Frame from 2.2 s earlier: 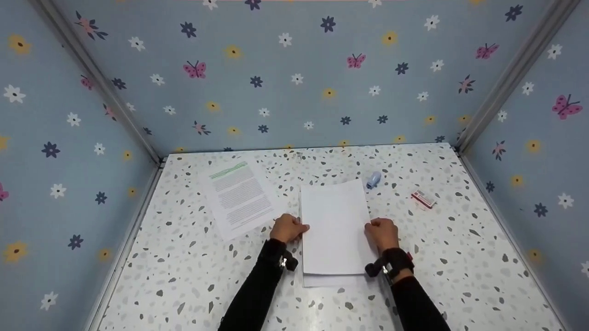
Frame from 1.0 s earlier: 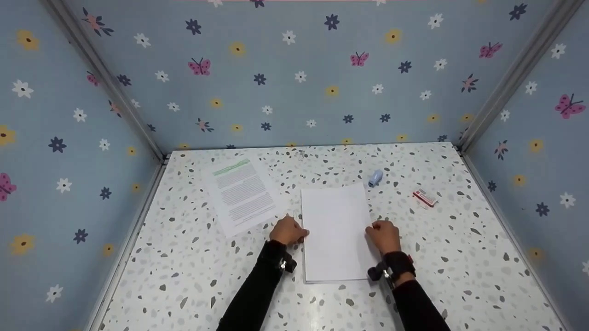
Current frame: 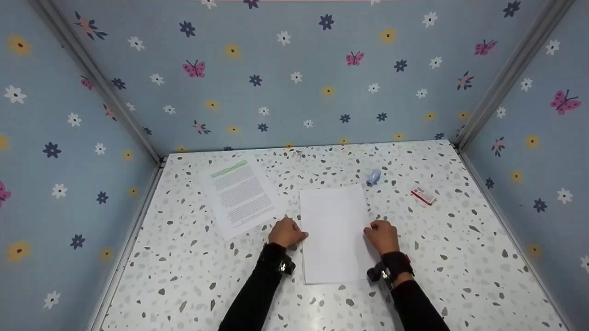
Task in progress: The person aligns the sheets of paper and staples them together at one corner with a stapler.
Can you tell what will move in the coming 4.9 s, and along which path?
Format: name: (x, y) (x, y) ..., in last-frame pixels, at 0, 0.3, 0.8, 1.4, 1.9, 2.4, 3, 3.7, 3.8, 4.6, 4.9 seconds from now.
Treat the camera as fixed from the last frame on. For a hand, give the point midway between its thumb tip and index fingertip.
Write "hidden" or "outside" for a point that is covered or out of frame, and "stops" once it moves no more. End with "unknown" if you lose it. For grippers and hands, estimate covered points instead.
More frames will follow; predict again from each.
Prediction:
printed sheet with green highlighting: (240, 196) (240, 196) (240, 196) (240, 196) (240, 196) (240, 196) (240, 196) (240, 195) (241, 196) (256, 216) (259, 218)
left hand: (297, 232) (297, 232) (297, 232) (297, 232) (298, 233) (297, 232) (264, 193) (250, 203) (252, 206) (258, 225) (225, 206)
right hand: (362, 227) (362, 226) (362, 223) (362, 222) (362, 223) (362, 222) (354, 205) (291, 205) (283, 205) (280, 206) (285, 197)

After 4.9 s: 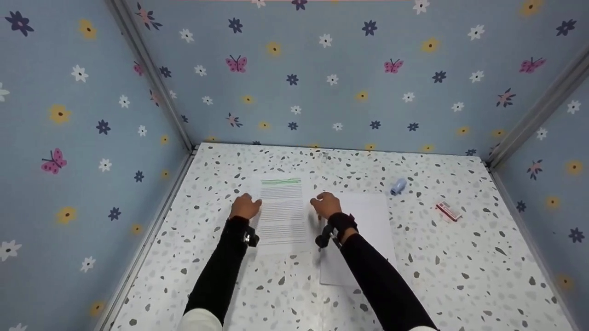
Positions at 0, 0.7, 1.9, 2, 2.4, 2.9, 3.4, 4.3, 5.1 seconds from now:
printed sheet with green highlighting: (282, 212) (282, 213) (282, 214) (284, 215) (284, 214) (287, 203) (307, 190) (352, 196) (359, 225)
left hand: (250, 197) (242, 199) (243, 201) (244, 202) (248, 204) (251, 194) (270, 180) (311, 185) (320, 210)
right hand: (308, 196) (306, 201) (307, 195) (306, 197) (306, 198) (309, 192) (329, 182) (371, 190) (379, 217)

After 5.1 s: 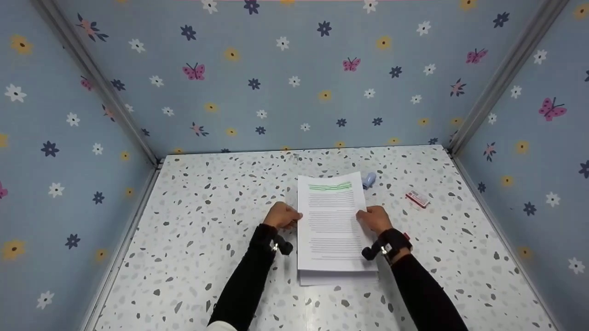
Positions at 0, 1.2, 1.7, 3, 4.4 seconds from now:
printed sheet with green highlighting: (333, 222) (332, 232) stops
left hand: (294, 212) (293, 225) (294, 229) (293, 230) (291, 224)

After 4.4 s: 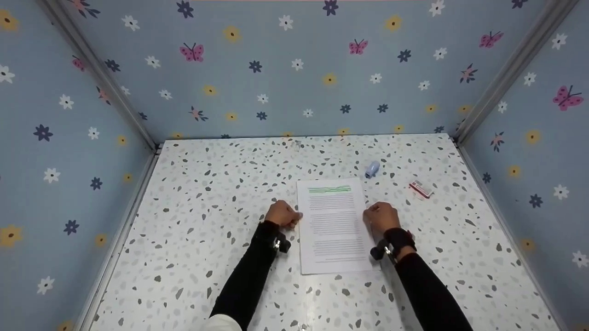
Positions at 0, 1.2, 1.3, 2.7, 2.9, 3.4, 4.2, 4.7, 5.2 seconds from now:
printed sheet with green highlighting: (334, 225) (334, 225) (334, 225) (334, 222) (334, 218) (330, 216) (325, 212) (323, 214) (324, 219)
left hand: (292, 213) (287, 198) (287, 199) (287, 192) (290, 188) (295, 198) (292, 188) (291, 178) (286, 167)
right hand: (362, 208) (361, 203) (361, 204) (352, 201) (352, 197) (350, 196) (343, 190) (341, 193) (340, 197)

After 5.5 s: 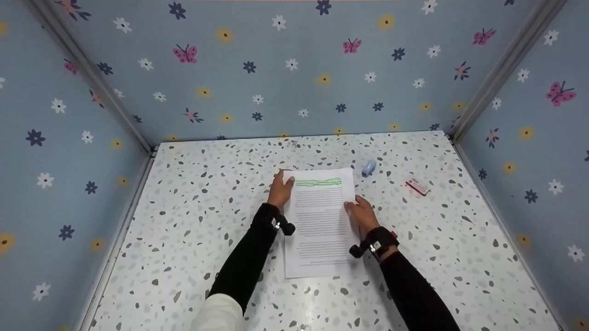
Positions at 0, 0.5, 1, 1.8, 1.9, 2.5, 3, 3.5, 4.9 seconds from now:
left hand: (280, 169) (282, 169) (286, 168) (291, 173) (291, 173) (284, 170) (288, 179) (290, 180) (282, 190)
right hand: (337, 193) (339, 168) (335, 168) (336, 172) (336, 172) (338, 183) stops

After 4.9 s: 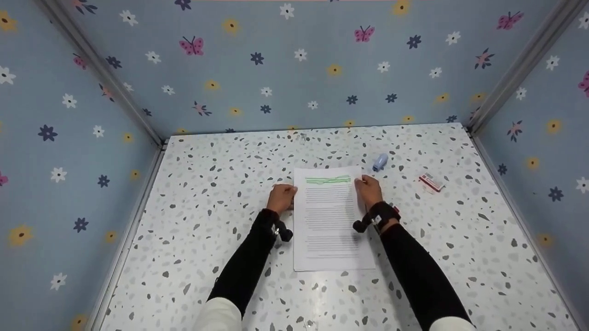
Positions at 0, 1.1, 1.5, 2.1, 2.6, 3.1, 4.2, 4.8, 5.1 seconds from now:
printed sheet with green highlighting: (331, 217) (332, 221) (331, 222) (332, 230) (332, 230) (332, 231) (332, 233) stops
small light blue stapler: (380, 162) (380, 162) (380, 162) (380, 162) (380, 159) (384, 157) (381, 208) (381, 204) (376, 192)
left hand: (291, 185) (316, 167) (316, 168) (316, 174) (316, 174) (316, 175) stops
right hand: (349, 177) (349, 180) (348, 174) (380, 144) (374, 159) (375, 158) (376, 206) (375, 199) (370, 189)

